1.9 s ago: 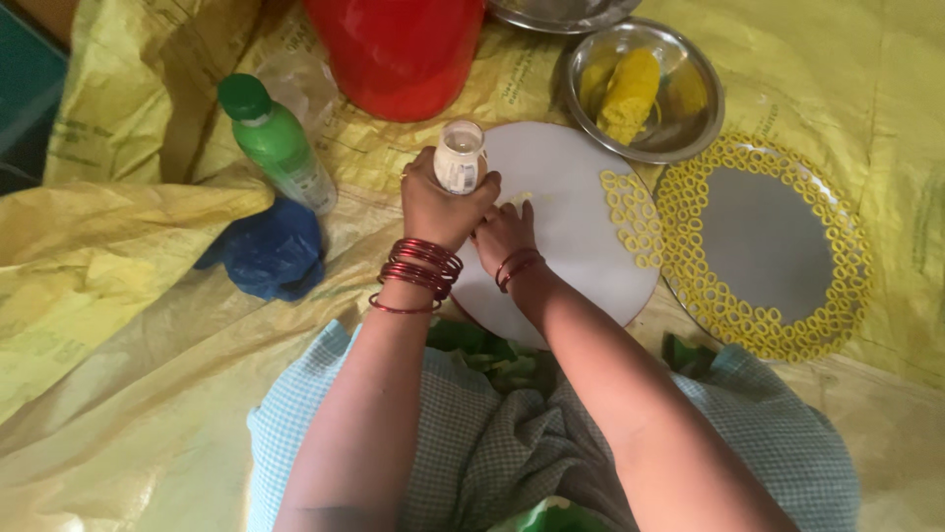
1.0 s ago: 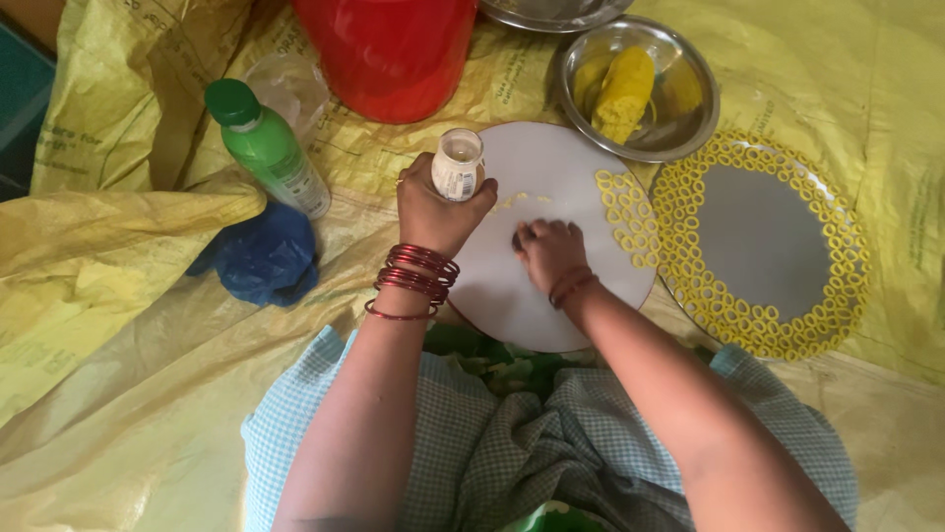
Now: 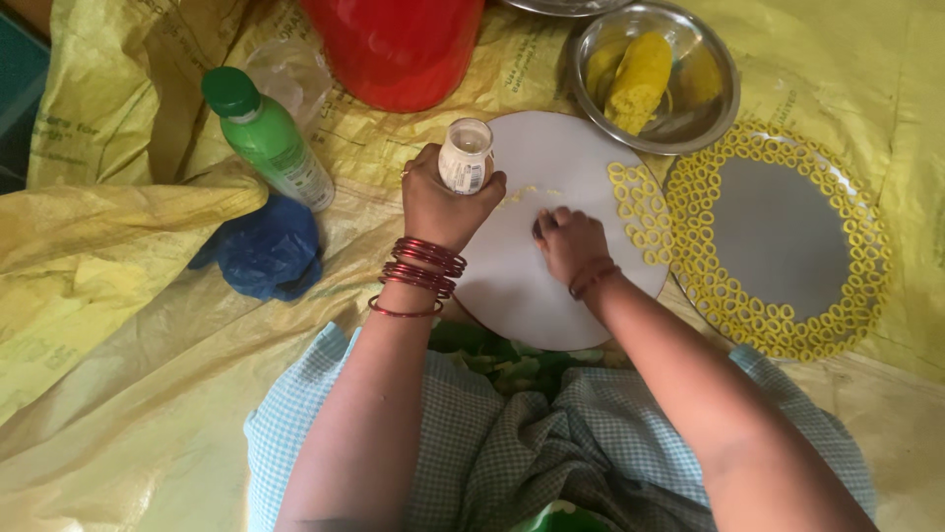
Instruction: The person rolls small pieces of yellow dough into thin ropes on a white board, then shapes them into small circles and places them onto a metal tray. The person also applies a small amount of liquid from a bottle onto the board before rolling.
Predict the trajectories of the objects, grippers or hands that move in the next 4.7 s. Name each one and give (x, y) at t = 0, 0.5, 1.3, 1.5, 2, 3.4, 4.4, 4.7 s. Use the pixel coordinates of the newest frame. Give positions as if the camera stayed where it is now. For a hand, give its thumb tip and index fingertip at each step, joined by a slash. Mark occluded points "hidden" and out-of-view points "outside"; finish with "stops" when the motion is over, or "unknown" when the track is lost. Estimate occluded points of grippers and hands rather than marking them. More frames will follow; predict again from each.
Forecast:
brown bottle cap: (539, 228) (542, 236) (562, 241) (563, 234) (571, 236) (506, 308) (530, 227) (505, 259)
right hand: (540, 241)/(542, 214) (541, 253)/(542, 224) (578, 233)/(546, 226) (586, 226)/(553, 216) (563, 239)/(569, 214) (514, 289)/(513, 262) (527, 247)/(539, 214) (504, 274)/(501, 240)

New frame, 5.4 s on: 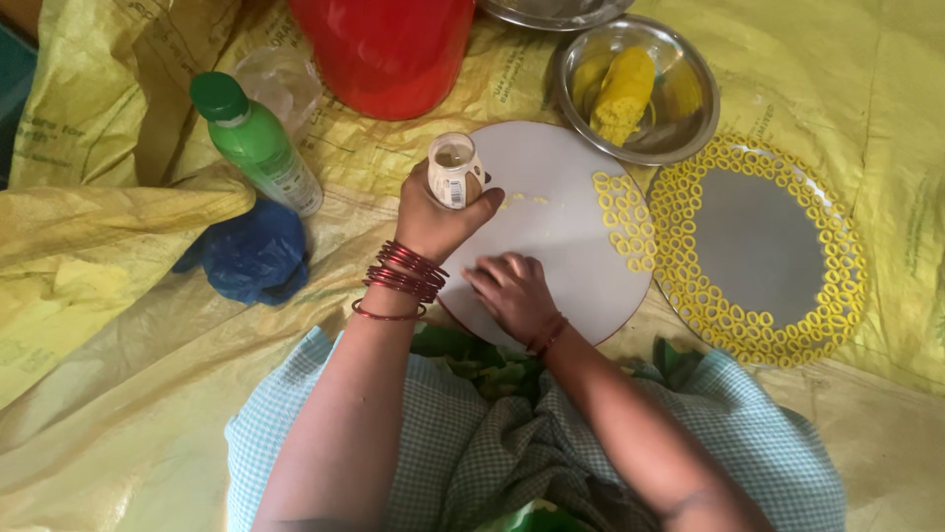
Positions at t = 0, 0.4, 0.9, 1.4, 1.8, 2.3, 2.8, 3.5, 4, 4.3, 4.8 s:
small clear bottle with white label: (455, 173) (461, 177) (475, 190) (532, 243) (538, 253) (540, 260) (541, 262) (549, 272) (541, 264) (543, 260) (452, 233)
brown bottle cap: hidden hidden (506, 255) (596, 222) (578, 244) (575, 255) (577, 257) (579, 267) (572, 259) (571, 251) (474, 215)
left hand: (498, 195)/(472, 174) (502, 202)/(479, 178) (508, 215)/(486, 184) (545, 258)/(534, 233) (549, 276)/(534, 230) (551, 279)/(537, 240) (552, 280)/(540, 241) (549, 290)/(549, 254) (547, 276)/(534, 252) (544, 268)/(524, 248) (388, 146)/(391, 119)
right hand: (475, 294)/(463, 266) (471, 297)/(458, 271) (499, 262)/(497, 239) (603, 243)/(589, 194) (576, 268)/(559, 223) (566, 277)/(562, 230) (560, 286)/(570, 239) (570, 264)/(585, 248) (563, 282)/(562, 236) (562, 273)/(561, 229) (479, 235)/(469, 201)

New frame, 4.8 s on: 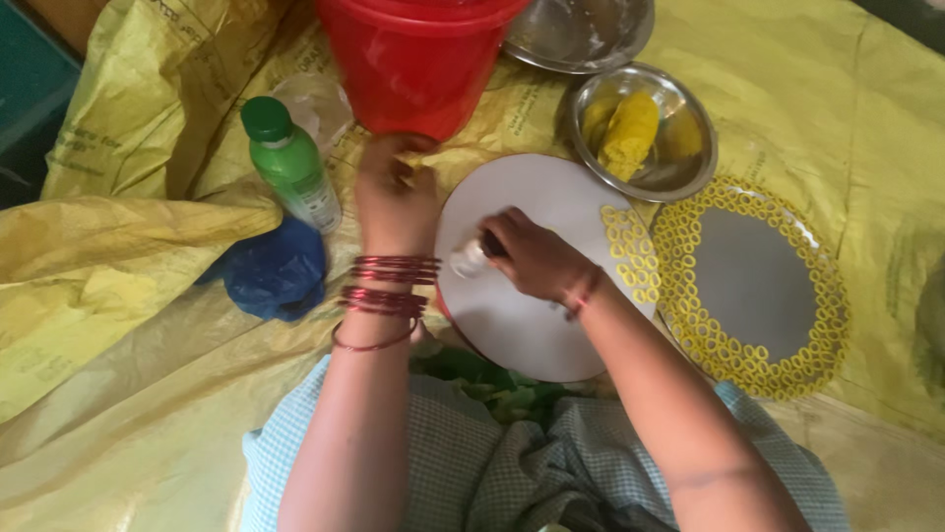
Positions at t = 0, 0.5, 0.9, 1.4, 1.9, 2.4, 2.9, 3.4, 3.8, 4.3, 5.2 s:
small clear bottle with white label: (470, 259) (377, 203) hidden hidden hidden (381, 203) stops
brown bottle cap: (492, 242) (375, 182) hidden hidden hidden (377, 184) stops
small piece of yellow dough: hidden hidden (330, 155) (338, 171) (333, 169) (327, 168) (270, 176) (333, 164) (333, 173) (368, 168) (398, 177)
yellow dough crumbs: (532, 227) (532, 227) (532, 227) (507, 236) (481, 242) (491, 242) hidden hidden hidden hidden hidden
left hand: (416, 170)/(422, 146) (289, 137)/(267, 122) (299, 137)/(298, 125) (313, 147)/(313, 135) (332, 150)/(332, 139) (301, 141)/(299, 128) (229, 145)/(245, 135) (306, 139)/(308, 123) (305, 150)/(309, 132) (347, 149)/(352, 135) (409, 182)/(408, 156)
right hand: (490, 262)/(483, 228) (388, 202)/(370, 169) (502, 273)/(548, 241) (491, 263)/(524, 227) (491, 256)/(498, 221) (525, 331)/(566, 291) (430, 178)/(460, 145) (530, 387)/(491, 368) (503, 165)/(502, 152) (481, 137)/(503, 105) (515, 249)/(557, 221)

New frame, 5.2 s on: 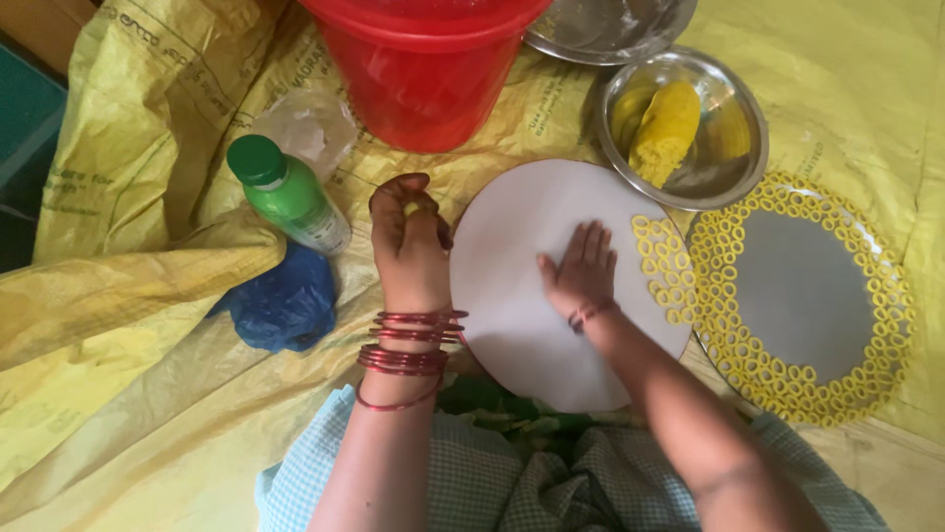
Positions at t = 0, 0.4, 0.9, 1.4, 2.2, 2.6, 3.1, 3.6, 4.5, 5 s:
small piece of yellow dough: (412, 208) (408, 191) (411, 189) (413, 187) (532, 300) (541, 299) (585, 292) (554, 306) (546, 301) (550, 294)
left hand: (424, 213)/(422, 184) (413, 197)/(412, 176) (398, 177)/(404, 161) (430, 188)/(419, 175) (545, 311)/(527, 292) (545, 312)/(541, 274) (533, 323)/(528, 284) (540, 344)/(527, 313) (503, 309)/(502, 301) (506, 307)/(505, 298)
right hand: (541, 256)/(585, 223) (438, 224)/(467, 185) (453, 220)/(463, 179) (519, 294)/(537, 302) (625, 278)/(583, 282) (580, 287)/(568, 287) (581, 290)/(585, 281) (558, 317)/(556, 304) (542, 329)/(556, 286) (542, 324)/(560, 282)

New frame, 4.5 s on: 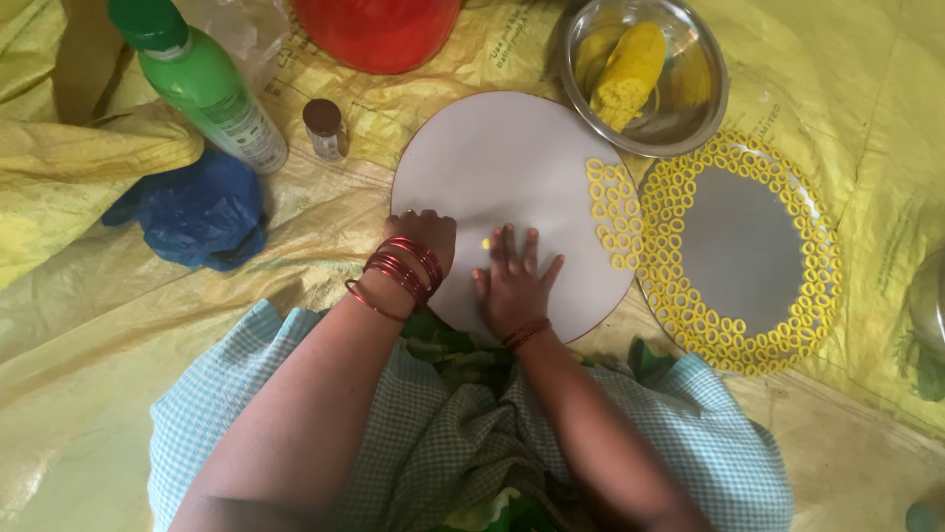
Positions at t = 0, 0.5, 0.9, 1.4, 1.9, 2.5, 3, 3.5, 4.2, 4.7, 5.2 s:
left hand: (440, 245)/(440, 239) (443, 243)/(443, 235) (440, 249)/(441, 245) (440, 249)/(439, 248) (430, 235)/(430, 233) (451, 260)/(452, 248) (462, 270)/(450, 246) (462, 272)/(451, 249) stops
right hand: (478, 272)/(498, 230) (478, 267)/(502, 226) (479, 259)/(510, 218) (483, 258)/(511, 218) (473, 263)/(500, 221) (460, 279)/(475, 237) (466, 273)/(485, 228) (477, 260)/(499, 221) (479, 259)/(500, 220) (476, 259)/(499, 221) (468, 266)/(488, 226)

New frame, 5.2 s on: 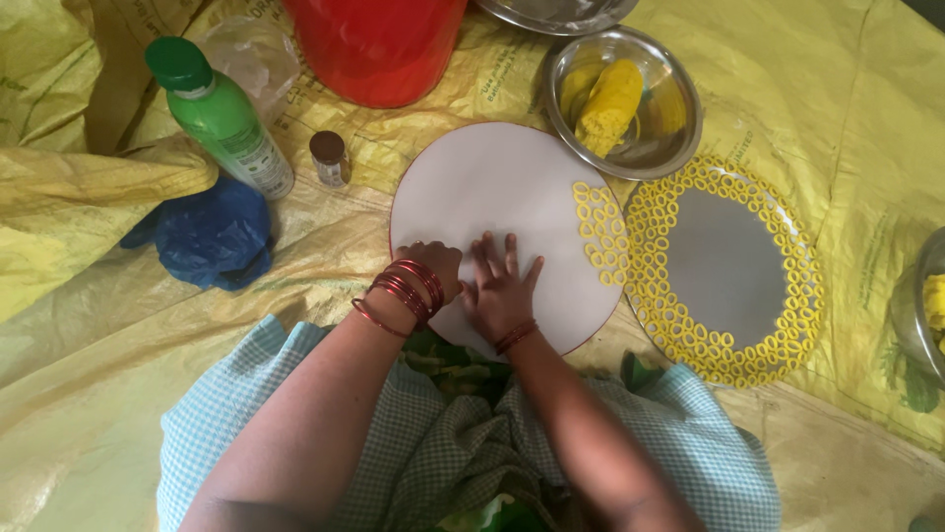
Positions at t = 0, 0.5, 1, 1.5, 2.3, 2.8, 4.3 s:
right hand: (463, 282)/(481, 244) (466, 281)/(483, 242) (472, 275)/(490, 242) (470, 274)/(494, 237) (464, 288)/(480, 245) (466, 283)/(481, 242) (477, 268)/(498, 232)

